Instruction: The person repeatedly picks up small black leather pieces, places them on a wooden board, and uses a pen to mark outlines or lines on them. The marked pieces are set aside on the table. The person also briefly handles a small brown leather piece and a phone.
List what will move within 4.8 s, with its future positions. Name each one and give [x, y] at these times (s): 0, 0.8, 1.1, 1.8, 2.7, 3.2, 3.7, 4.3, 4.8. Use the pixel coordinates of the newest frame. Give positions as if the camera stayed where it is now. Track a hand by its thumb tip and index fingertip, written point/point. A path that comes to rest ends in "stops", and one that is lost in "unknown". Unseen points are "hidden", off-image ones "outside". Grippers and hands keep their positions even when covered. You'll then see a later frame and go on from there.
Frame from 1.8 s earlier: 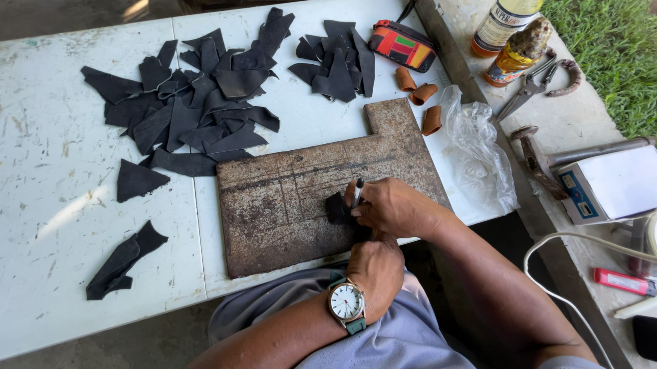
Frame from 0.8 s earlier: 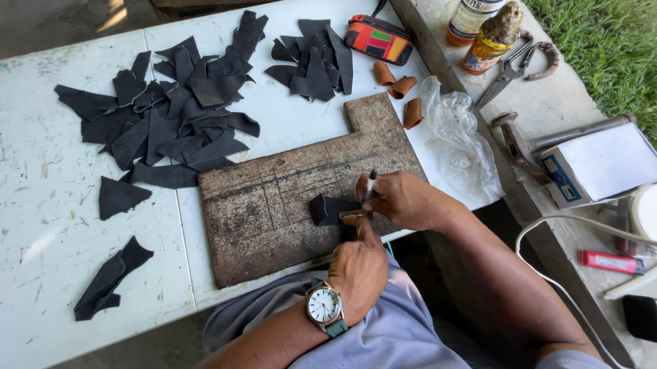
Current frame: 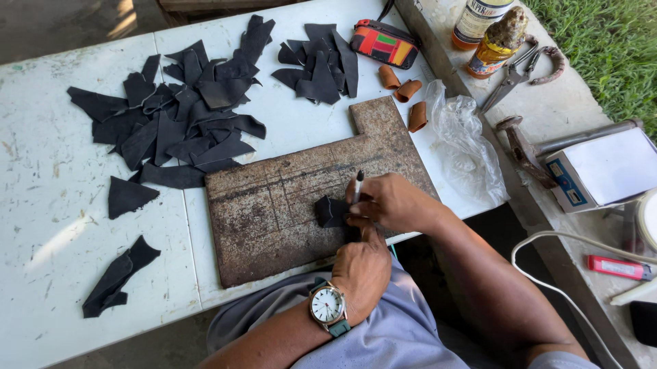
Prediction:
pen with black cap: [357, 188] [396, 196] [394, 194] [389, 210] [387, 206] [376, 208] [380, 207] [396, 204] [392, 207]
left hand: [374, 254]/[366, 231] [364, 239]/[363, 222] [362, 231]/[363, 222] [348, 220]/[363, 218] [349, 215]/[368, 214] [347, 217]/[361, 213] [346, 214]/[360, 214] [350, 215]/[369, 210] [351, 214]/[369, 209]
right hand: [355, 210]/[356, 202] [386, 212]/[385, 205] [388, 215]/[387, 206] [366, 229]/[369, 222] [374, 221]/[375, 213] [360, 225]/[359, 215] [359, 226]/[360, 217] [371, 224]/[374, 216] [373, 222]/[372, 215]

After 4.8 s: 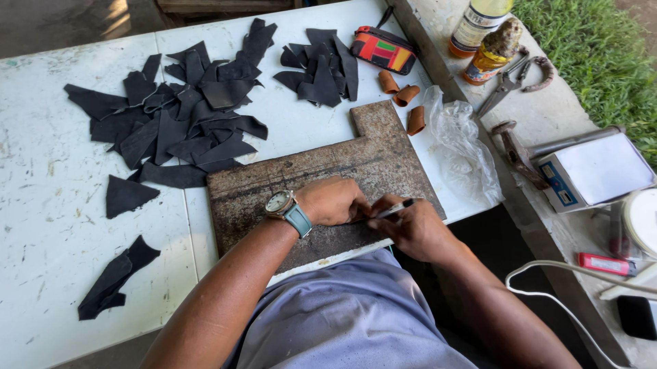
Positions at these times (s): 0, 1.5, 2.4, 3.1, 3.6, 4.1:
pen with black cap: [391, 210] [391, 218] [430, 184] [344, 199] [347, 193] [375, 187]
left hand: [350, 217]/[367, 212] [346, 219]/[368, 211] [350, 235]/[352, 228] [377, 261]/[374, 252] [378, 260]/[372, 255] [362, 252]/[349, 225]
right hand: [372, 225]/[371, 218] [367, 231]/[371, 223] [396, 197]/[399, 188] [337, 218]/[340, 210] [339, 216]/[343, 208] [365, 207]/[367, 199]

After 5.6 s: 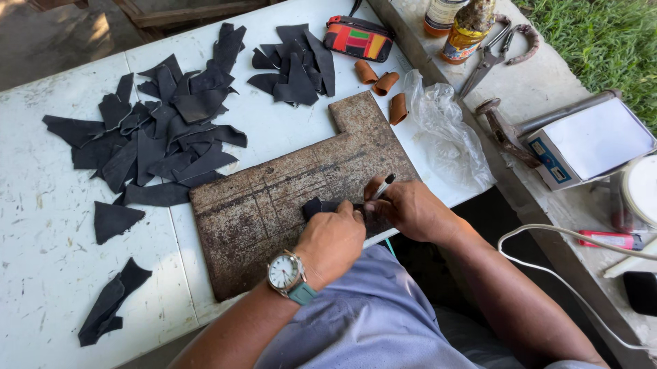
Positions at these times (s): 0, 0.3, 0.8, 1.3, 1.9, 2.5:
pen with black cap: [381, 189] [376, 190] [368, 210] [362, 210] [390, 209] [381, 209]
small black leather piece: [324, 208] [344, 205] hidden hidden [350, 215] [331, 217]
small flat brown leather template: hidden hidden hidden hidden [350, 209] [310, 214]
left hand: [351, 231]/[348, 220] [346, 220]/[352, 217] [334, 216]/[349, 215] [333, 221]/[345, 216] [343, 224]/[346, 211] [303, 222]/[297, 219]
right hand: [369, 206]/[372, 200] [368, 206]/[370, 200] [351, 228]/[353, 220] [346, 228]/[345, 220] [370, 215]/[364, 201] [363, 224]/[359, 198]

